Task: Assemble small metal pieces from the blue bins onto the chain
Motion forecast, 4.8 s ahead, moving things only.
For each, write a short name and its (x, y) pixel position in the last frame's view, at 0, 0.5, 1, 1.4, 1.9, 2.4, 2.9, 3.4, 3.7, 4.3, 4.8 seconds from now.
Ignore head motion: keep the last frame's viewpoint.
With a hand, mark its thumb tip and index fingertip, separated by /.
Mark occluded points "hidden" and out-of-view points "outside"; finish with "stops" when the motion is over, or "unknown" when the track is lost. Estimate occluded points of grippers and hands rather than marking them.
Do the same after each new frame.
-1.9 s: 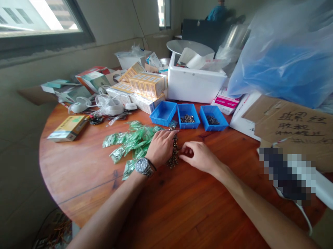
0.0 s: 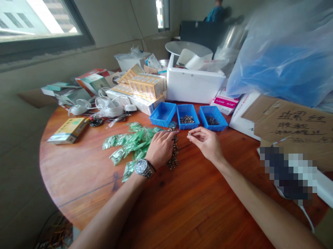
small metal piece: (188, 136) (185, 122) hidden hidden hidden hidden hidden hidden hidden hidden hidden
small metal piece: hidden hidden hidden (184, 148) (186, 148) (187, 145) (185, 120) hidden hidden hidden hidden
small metal piece: hidden hidden hidden hidden hidden hidden hidden hidden (176, 138) (186, 143) (189, 140)
right hand: (187, 135)/(189, 134) (186, 128)/(183, 125) (177, 143)/(175, 142) (185, 148)/(185, 144) (190, 144)/(189, 144) (188, 145)/(187, 143) (187, 123)/(183, 118) (176, 138)/(174, 136) (178, 139)/(174, 138) (186, 143)/(184, 139) (192, 139)/(191, 138)

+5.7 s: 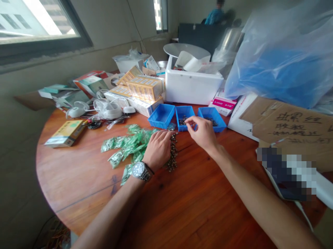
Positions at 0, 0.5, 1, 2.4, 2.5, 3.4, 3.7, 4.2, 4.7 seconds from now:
small metal piece: hidden hidden hidden hidden hidden hidden (183, 149) (186, 146) (188, 138)
right hand: (188, 124)/(184, 122) (181, 144)/(178, 140) (179, 154)/(178, 155) (185, 147)/(184, 145) (187, 143)/(186, 141) (177, 150)/(178, 149) (181, 150)/(183, 148) (185, 144)/(188, 143) (188, 136)/(189, 135)

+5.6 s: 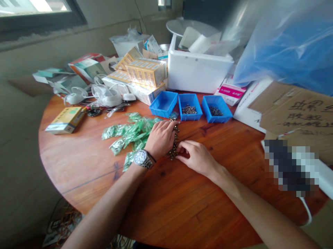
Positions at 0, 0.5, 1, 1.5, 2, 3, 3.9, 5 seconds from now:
small metal piece: hidden (184, 143) (188, 138) (195, 111) hidden hidden hidden hidden
small metal piece: hidden hidden hidden hidden hidden (191, 136) (192, 107) hidden
right hand: (178, 157)/(178, 154) (183, 146)/(185, 144) (190, 138)/(190, 136) (194, 112)/(195, 112) (180, 148)/(179, 149) (191, 136)/(192, 135) (191, 108)/(192, 106) (186, 138)/(185, 136)

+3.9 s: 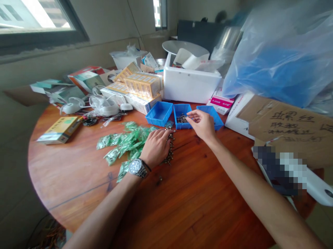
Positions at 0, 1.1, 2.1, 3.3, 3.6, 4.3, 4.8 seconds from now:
small metal piece: hidden (181, 146) (190, 119) hidden hidden hidden hidden
small metal piece: hidden hidden hidden (179, 147) (192, 137) (189, 122) hidden
right hand: (186, 118)/(187, 115) (181, 147)/(181, 145) (189, 120)/(189, 120) (181, 148)/(181, 147) (193, 138)/(193, 135) (190, 123)/(189, 122) (179, 138)/(175, 136)

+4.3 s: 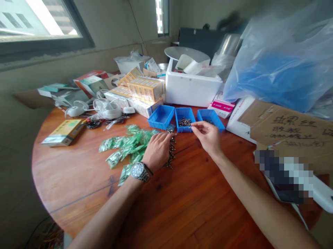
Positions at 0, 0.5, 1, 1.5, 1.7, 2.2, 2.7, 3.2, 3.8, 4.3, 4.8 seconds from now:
small metal piece: hidden hidden (178, 143) (187, 140) (188, 140) (185, 145) hidden hidden hidden hidden hidden
small metal piece: hidden hidden hidden hidden hidden hidden hidden hidden (181, 150) (186, 145) (185, 142)
left hand: (167, 143)/(176, 136) (175, 142)/(177, 135) stops
right hand: (191, 127)/(191, 126) (180, 142)/(177, 140) (179, 145)/(178, 145) (188, 142)/(187, 141) (190, 141)/(189, 141) (185, 145)/(186, 143) (190, 119)/(189, 114) (176, 159)/(175, 158) (182, 150)/(184, 148) (188, 145)/(190, 143) (187, 143)/(186, 140)

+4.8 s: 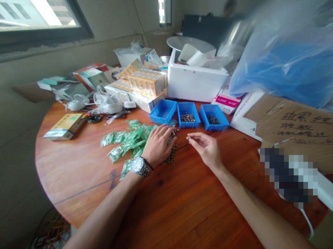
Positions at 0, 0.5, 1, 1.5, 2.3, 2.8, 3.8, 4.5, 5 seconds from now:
small metal piece: hidden hidden hidden (184, 147) (190, 141) hidden hidden hidden hidden
small metal piece: hidden hidden hidden hidden hidden hidden (186, 144) (190, 137) (185, 127)
right hand: (189, 138)/(188, 135) (190, 115)/(189, 111) (172, 165)/(172, 163) (185, 147)/(183, 146) (190, 142)/(190, 140) (192, 114)/(192, 110) (189, 143)/(189, 141) (191, 137)/(191, 134) (186, 128)/(185, 125)

